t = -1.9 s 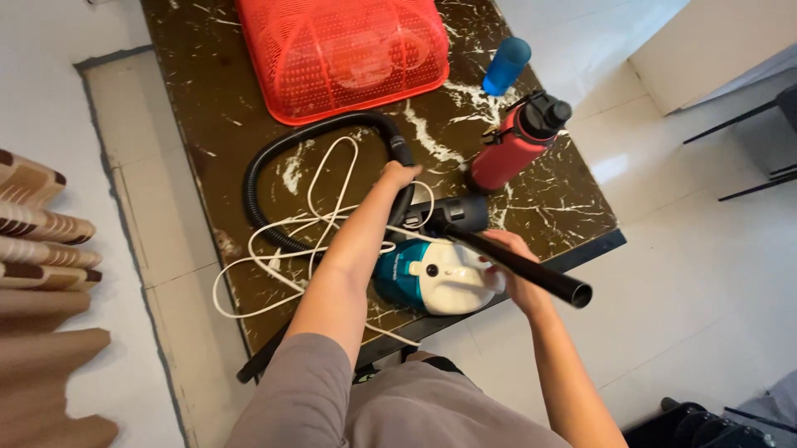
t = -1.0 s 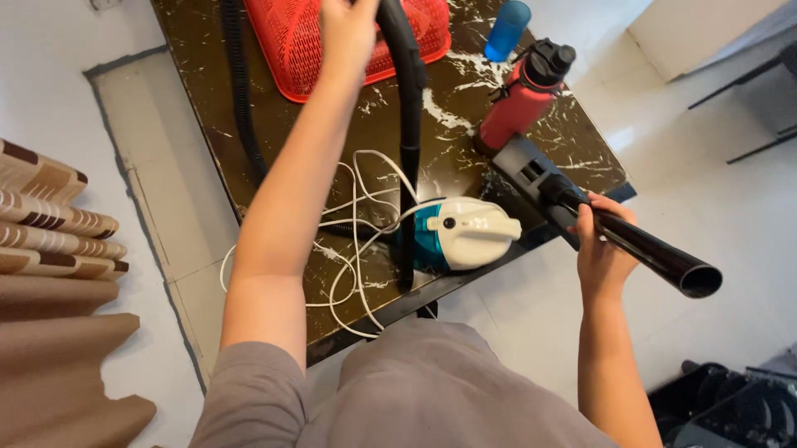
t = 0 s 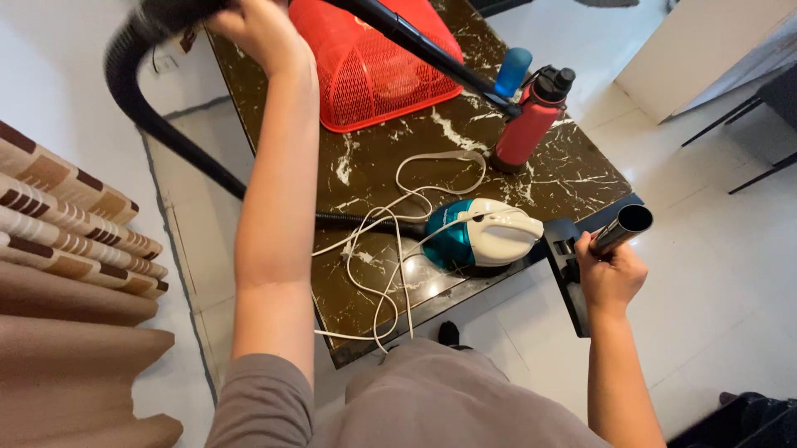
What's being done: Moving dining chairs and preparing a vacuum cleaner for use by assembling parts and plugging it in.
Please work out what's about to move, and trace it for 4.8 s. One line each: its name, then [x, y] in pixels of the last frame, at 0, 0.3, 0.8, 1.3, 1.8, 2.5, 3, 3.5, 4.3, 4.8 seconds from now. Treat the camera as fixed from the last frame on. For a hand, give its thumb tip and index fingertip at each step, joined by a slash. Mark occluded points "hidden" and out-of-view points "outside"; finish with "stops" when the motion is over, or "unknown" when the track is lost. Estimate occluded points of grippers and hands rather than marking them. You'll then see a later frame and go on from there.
black vacuum hose with handle and wand: [249, 6] outside [428, 42] [505, 79] [512, 58] [475, 131] [505, 131] [433, 103] [395, 82] [392, 86]
black floor nozzle with tube: [577, 268] [587, 280] [614, 347] [630, 403] [590, 447] outside outside outside outside outside
left hand: outside outside [394, 16]/[417, 19] [615, 224]/[601, 200] [616, 302]/[609, 268] [560, 284]/[552, 248] [556, 296]/[552, 257] [536, 280]/[520, 264] [505, 318]/[492, 280] [487, 322]/[477, 282]
right hand: [587, 235]/[593, 241] [614, 241]/[617, 242] [647, 282]/[673, 270] [648, 339]/[660, 330] [624, 410]/[643, 400] [553, 413]/outside [546, 424]/outside [544, 431]/[551, 436] [500, 392]/[514, 401] [470, 368]/[483, 368]

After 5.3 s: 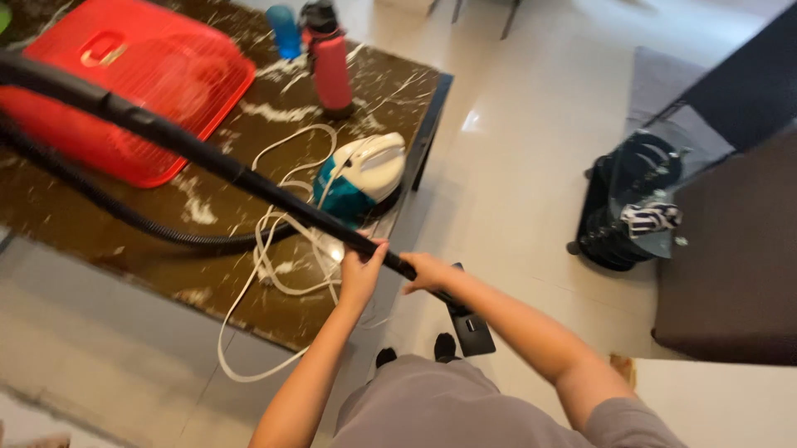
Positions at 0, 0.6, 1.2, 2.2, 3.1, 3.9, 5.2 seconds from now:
teal and white vacuum cleaner body: [360, 178] [360, 178] [347, 165] [412, 177] [533, 325] [522, 366] [546, 373]
black vacuum hose with handle and wand: [124, 115] [175, 129] [182, 178] [221, 176] [317, 248] [311, 260] [287, 280]
black floor nozzle with tube: [463, 317] [394, 326] [401, 331] [382, 329] [341, 361] [353, 388] [360, 413]
white power cord with plug: [280, 243] [280, 243] [294, 223] [295, 199] [393, 321] [378, 304] [401, 322]
left hand: [382, 246]/[367, 235] [377, 289]/[370, 283] [387, 300]/[378, 293] [376, 312]/[370, 303] [332, 371]/[330, 363] [339, 351]/[330, 350] [305, 314]/[263, 308]
right hand: [405, 287]/[402, 266] [376, 160]/[349, 138] [346, 121]/[352, 118] [437, 171]/[440, 156] [568, 324]/[576, 316] [551, 363]/[565, 350] [565, 364]/[572, 347]

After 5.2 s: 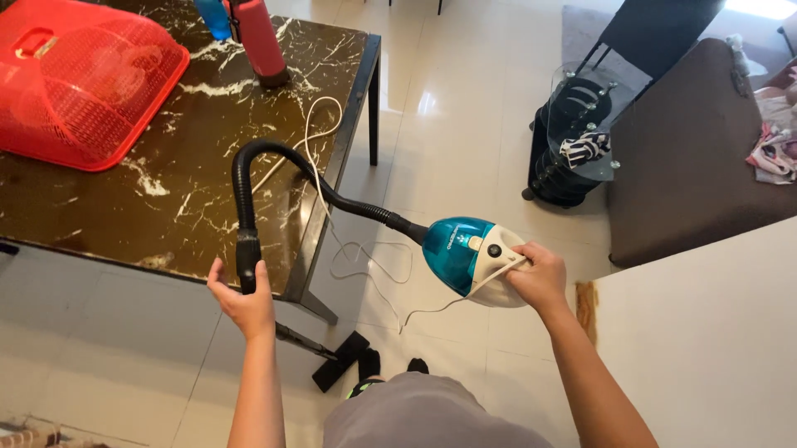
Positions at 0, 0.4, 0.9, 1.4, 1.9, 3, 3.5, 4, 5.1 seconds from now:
teal and white vacuum cleaner body: [476, 260] [473, 262] [480, 268] [486, 267] [486, 268] [482, 278] [478, 282] [466, 288] [439, 276]
black vacuum hose with handle and wand: [248, 249] [239, 228] [216, 237] [184, 205] [266, 217] [313, 271] [305, 251] [297, 252] [335, 278]
black floor nozzle with tube: [336, 360] [323, 353] [321, 348] [327, 345] [327, 347] [333, 353] [333, 354] [331, 356] [313, 339]
white power cord with plug: [349, 249] [336, 249] [321, 203] [339, 229] [340, 236] [345, 236] [337, 217] [330, 208] [393, 194]
left hand: [261, 262]/[219, 261] [267, 235]/[244, 227] [332, 202]/[322, 191] [209, 206]/[159, 218] [280, 215]/[279, 224] [347, 256]/[358, 252] [336, 222]/[334, 214] [335, 204]/[331, 200] [397, 240]/[419, 237]
right hand: [504, 267]/[509, 251] [503, 270]/[512, 254] [508, 278]/[516, 262] [516, 280]/[525, 263] [518, 279]/[524, 265] [510, 289]/[519, 273] [510, 290]/[515, 274] [499, 300]/[504, 283] [443, 267]/[452, 251]

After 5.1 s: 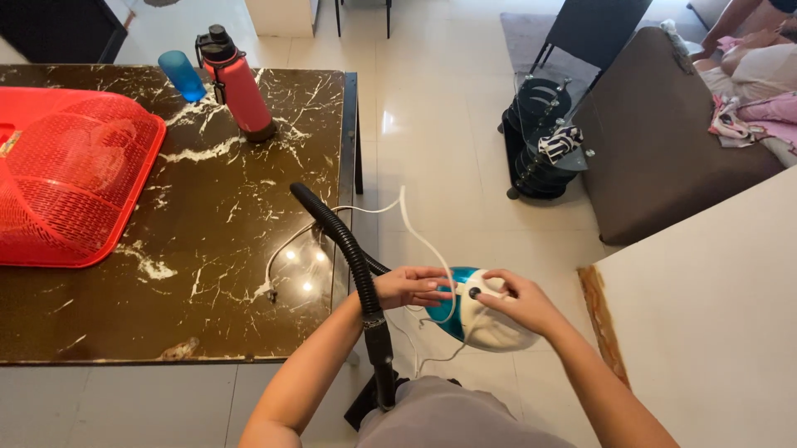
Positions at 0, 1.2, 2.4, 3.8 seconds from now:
teal and white vacuum cleaner body: [479, 309] [462, 296] [463, 301] [470, 304]
black vacuum hose with handle and wand: [376, 333] [377, 317] [334, 295] [351, 296]
black floor nozzle with tube: [365, 402] [371, 394] [369, 399] [371, 386]
white power cord with plug: [417, 236] [460, 226] [459, 251] [471, 260]
left hand: [433, 282]/[450, 273] [332, 267]/[369, 270] [342, 285]/[317, 264] [347, 315]/[320, 302]
right hand: [483, 299]/[485, 280] [492, 260]/[494, 276] stops

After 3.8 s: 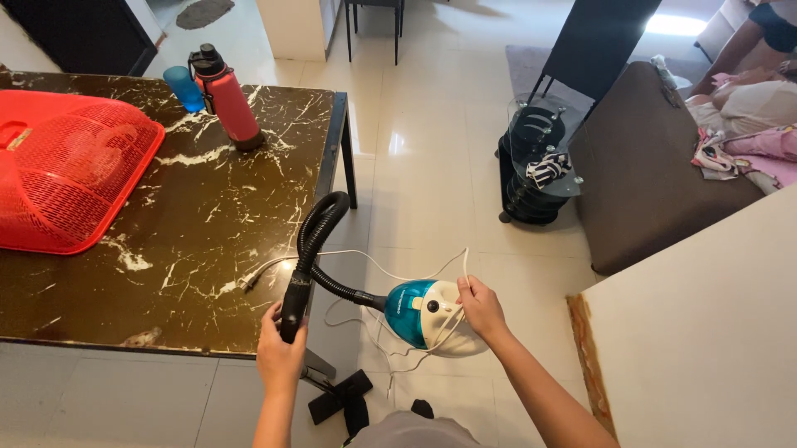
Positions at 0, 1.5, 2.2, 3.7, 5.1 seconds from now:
teal and white vacuum cleaner body: [432, 317] [361, 313] [380, 280] [365, 281] [354, 290]
black vacuum hose with handle and wand: [296, 296] [275, 219] stops
white power cord with plug: [436, 274] [382, 257] [487, 260] [533, 288] [499, 312]
left hand: [307, 318]/[281, 304] [369, 315]/[371, 293] [377, 291]/[376, 271] [366, 284]/[368, 265] [379, 268]/[374, 273]
right hand: [461, 278]/[462, 295] [383, 274]/[388, 288] [518, 287]/[506, 300] [592, 275]/[574, 290] [636, 339]/[629, 345]

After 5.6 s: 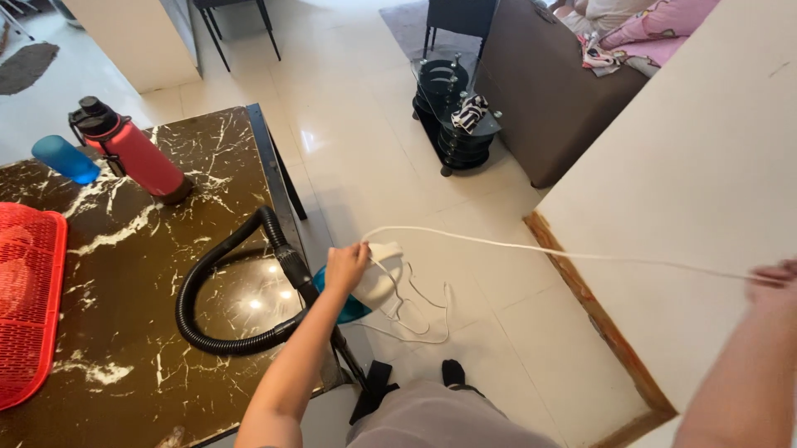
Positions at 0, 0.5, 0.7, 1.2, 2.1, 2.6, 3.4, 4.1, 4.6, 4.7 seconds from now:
teal and white vacuum cleaner body: [361, 281] [365, 282] [367, 293] [370, 301] [387, 319] [397, 328] [482, 369] [548, 379] [553, 377] [550, 370]
black vacuum hose with handle and wand: [291, 264] [291, 264] [291, 264] [291, 264] [300, 281] [363, 279] [483, 301] [605, 322] [591, 303] [586, 296]
black floor nozzle with tube: [371, 389] [371, 389] [371, 389] [371, 389] [369, 391] [387, 400] [377, 383] [426, 379] [426, 372] [426, 368]
white power cord with plug: [523, 246] [521, 294] [519, 314] [442, 311] [407, 346] [408, 339] [428, 312] [460, 336] [452, 325] [444, 318]
left hand: [368, 244]/[366, 255] [372, 243]/[371, 255] [390, 258]/[379, 263] [397, 291]/[394, 276] [416, 309]/[407, 296] [423, 343]/[423, 319] [493, 377]/[494, 363] [561, 400]/[563, 389] [550, 390]/[555, 381] [545, 381]/[550, 371]
right hand: [780, 251]/[777, 258] outside [684, 220]/[660, 239] [501, 262]/[501, 269] [301, 306]/[313, 287] [351, 291]/[367, 279] [455, 304]/[471, 300] [552, 319]/[561, 318] [546, 303]/[553, 303] [546, 296]/[552, 297]

